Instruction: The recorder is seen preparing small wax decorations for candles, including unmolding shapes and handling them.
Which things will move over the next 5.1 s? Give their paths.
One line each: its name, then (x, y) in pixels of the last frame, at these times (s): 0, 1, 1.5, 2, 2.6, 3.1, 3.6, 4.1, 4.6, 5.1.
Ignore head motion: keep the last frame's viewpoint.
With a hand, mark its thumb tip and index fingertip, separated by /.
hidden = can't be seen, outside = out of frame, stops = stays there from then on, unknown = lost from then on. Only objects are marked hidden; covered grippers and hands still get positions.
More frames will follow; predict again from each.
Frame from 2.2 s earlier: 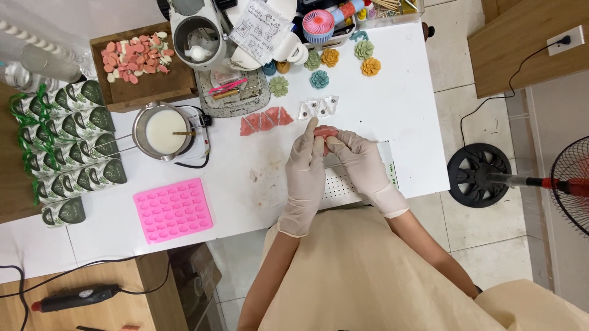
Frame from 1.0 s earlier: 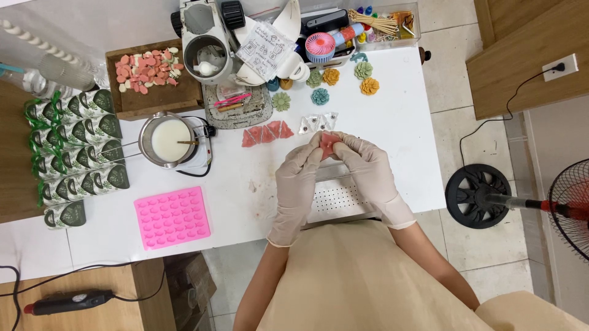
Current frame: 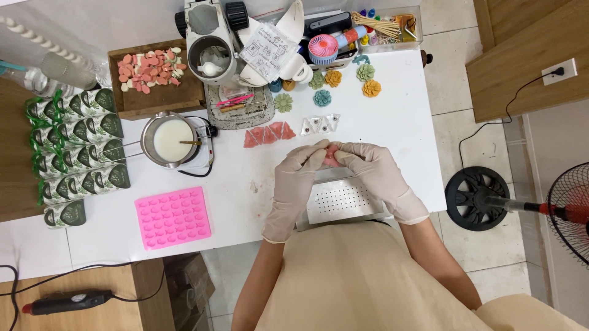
pink tree-shaped wax piece: (331, 154) (338, 167) (348, 183) (343, 179) (342, 178) (343, 185) (339, 179) (337, 173) (342, 154) (344, 175)
clear plastic tree mold: (331, 154) (340, 165) (348, 183) (343, 179) (342, 178) (343, 185) (339, 179) (337, 173) (342, 154) (343, 176)
left hand: (322, 153)/(324, 142) (333, 170)/(338, 152) (338, 183)/(337, 174) (340, 189)/(334, 173) (339, 188)/(333, 171) (330, 175)/(336, 175) (328, 162)/(343, 163) (309, 162)/(319, 152) (320, 246)/(314, 194) (339, 231)/(327, 136)
right hand: (341, 156)/(331, 149) (353, 165)/(353, 145) (356, 194)/(354, 174) (350, 189)/(350, 180) (349, 188)/(352, 176) (339, 202)/(334, 170) (336, 199)/(342, 159) (337, 200)/(337, 161) (342, 181)/(338, 138) (334, 202)/(341, 156)

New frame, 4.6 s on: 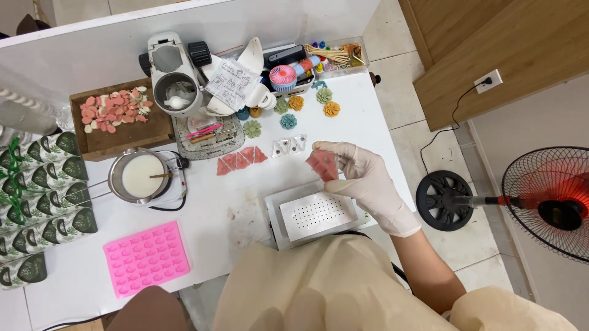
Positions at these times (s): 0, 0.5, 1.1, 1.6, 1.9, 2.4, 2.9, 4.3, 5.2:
pink tree-shaped wax piece: (323, 165) (328, 183) (332, 188) (324, 186) (324, 190) (327, 198) (335, 190) (327, 161) (331, 158)
clear plastic tree mold: (323, 165) (326, 185) (332, 189) (324, 187) (324, 192) (329, 200) (337, 191) (328, 158) (333, 155)
left hand: (314, 250)/(302, 202) (330, 236)/(307, 148) (338, 224)/(338, 158) (300, 174)/(327, 171) (317, 191)/(324, 162) (340, 215)/(333, 166) (324, 185)/(340, 179) (309, 169)/(328, 170) (325, 162)/(335, 157)
right hand: (327, 189)/(318, 150) (322, 210)/(323, 165) (327, 212)/(333, 173) (317, 209)/(321, 172) (319, 213)/(321, 175) (327, 222)/(323, 185) (329, 213)/(332, 177) (337, 168)/(328, 156) (336, 169)/(336, 146)

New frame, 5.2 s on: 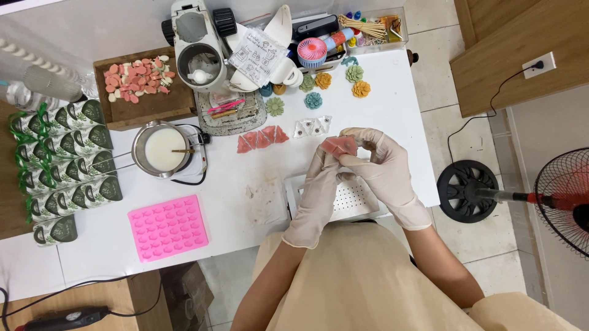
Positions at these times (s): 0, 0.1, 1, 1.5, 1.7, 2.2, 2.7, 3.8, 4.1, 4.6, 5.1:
pink tree-shaped wax piece: (340, 146) (338, 145) (323, 162) (309, 182) (309, 183) (294, 189) (296, 186) (333, 185) (351, 191) (364, 193) (363, 196)
clear plastic tree mold: (341, 145) (340, 145) (377, 112) (375, 130) (366, 126) (340, 125) (356, 124) (332, 124) stops
left hand: (332, 150)/(344, 145) (332, 151)/(343, 144) (312, 161)/(323, 157) (301, 166)/(303, 162) (294, 168)/(307, 162) (274, 178)/(291, 173) (275, 177)/(289, 170) (301, 167)/(318, 162) (323, 170)/(336, 171) (284, 170)/(296, 164) (269, 179)/(282, 173)
right hand: (344, 159)/(346, 134) (344, 159)/(346, 134) (402, 108)/(372, 111) (384, 113)/(371, 125) (370, 110)/(374, 125) (339, 113)/(353, 133) (366, 117)/(366, 110) (344, 204)/(322, 159) (350, 206)/(341, 171) (362, 205)/(359, 173) (363, 210)/(356, 179)

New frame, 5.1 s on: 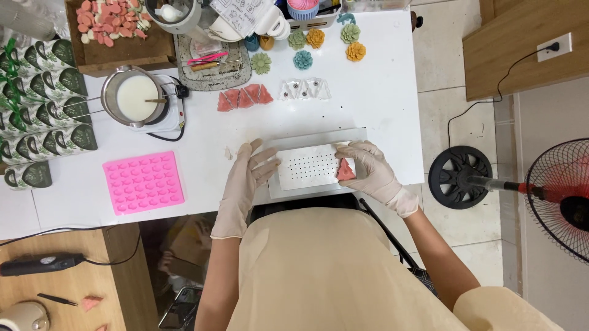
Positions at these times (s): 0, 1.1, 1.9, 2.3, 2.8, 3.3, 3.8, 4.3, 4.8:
pink tree-shaped wax piece: (344, 170) (293, 173) stops
pink tree-shaped wax piece: (265, 96) (265, 96) (272, 141) (273, 143) (276, 141) (282, 136) (288, 139) (290, 138) (287, 133)
clear plastic tree mold: (265, 96) (265, 96) (272, 141) (273, 143) (276, 141) (282, 136) (288, 139) (290, 138) (287, 133)
left hand: (244, 145)/(261, 140) (262, 107)/(254, 85) (264, 134)/(270, 129) (269, 134)/(273, 129) (268, 133)/(269, 125) (274, 130)/(274, 123) (280, 135)/(280, 124) (282, 131)/(283, 124) (277, 120)/(279, 113)
right hand: (343, 184)/(338, 152) (346, 179)/(359, 146) (275, 138)/(269, 133) (274, 142)/(270, 139) (281, 139)/(275, 137) (286, 135)/(282, 141) (287, 133)/(285, 138) (292, 130)/(295, 141) (289, 129)/(287, 133)

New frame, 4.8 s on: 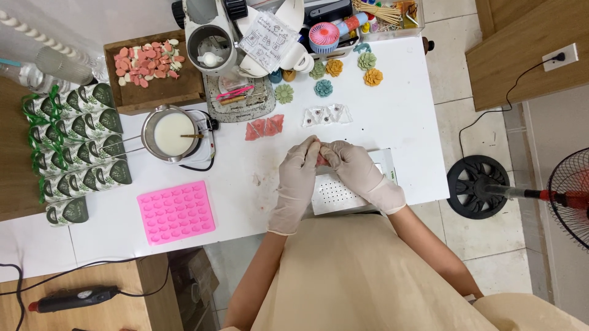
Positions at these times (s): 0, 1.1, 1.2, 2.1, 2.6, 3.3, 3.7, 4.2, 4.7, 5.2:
pink tree-shaped wax piece: (321, 157) (322, 140) (321, 151) stops
clear plastic tree mold: (321, 157) (322, 140) (321, 151) stops
left hand: (315, 146)/(314, 138) (300, 141)/(317, 137) (305, 141)/(321, 138) (322, 156)/(319, 143) (324, 156)/(317, 143) (320, 154)/(319, 144) (324, 157)/(319, 137) (327, 160)/(320, 140) (328, 162)/(319, 146) (323, 157)/(321, 148)
right hand: (326, 153)/(322, 157) (329, 148)/(326, 134) (323, 161)/(321, 137) (330, 159)/(327, 146) (331, 157)/(330, 147) (328, 171)/(335, 126) (328, 170)/(328, 137) (334, 160)/(333, 148) (332, 160)/(331, 150) (332, 165)/(326, 145)

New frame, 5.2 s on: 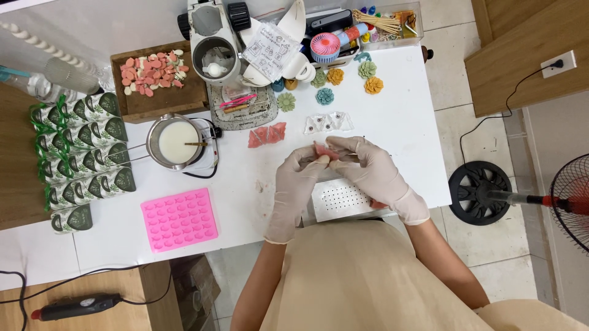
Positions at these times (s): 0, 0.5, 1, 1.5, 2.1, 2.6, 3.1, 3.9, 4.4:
pink tree-shaped wax piece: (325, 153) (328, 142) (335, 129) (329, 136) (329, 142) (331, 141) (335, 139) (329, 141) (326, 148)
clear plastic tree mold: (325, 153) (328, 142) (335, 129) (329, 136) (329, 142) (331, 141) (335, 139) (329, 141) (326, 148)
left hand: (325, 159)/(323, 151) (312, 150)/(321, 148) (324, 149)/(328, 150) (327, 150)/(335, 148) (326, 154)/(330, 138) (328, 153)/(332, 138) (308, 148)/(320, 136) (333, 152)/(321, 134) (329, 158)/(320, 142)
right hand: (333, 167)/(328, 147) (334, 158)/(338, 132) (348, 140)/(334, 137) (341, 147)/(332, 138) (336, 157)/(336, 133) (339, 156)/(339, 133) (337, 158)/(345, 125) (343, 151)/(342, 131) (340, 158)/(337, 140)

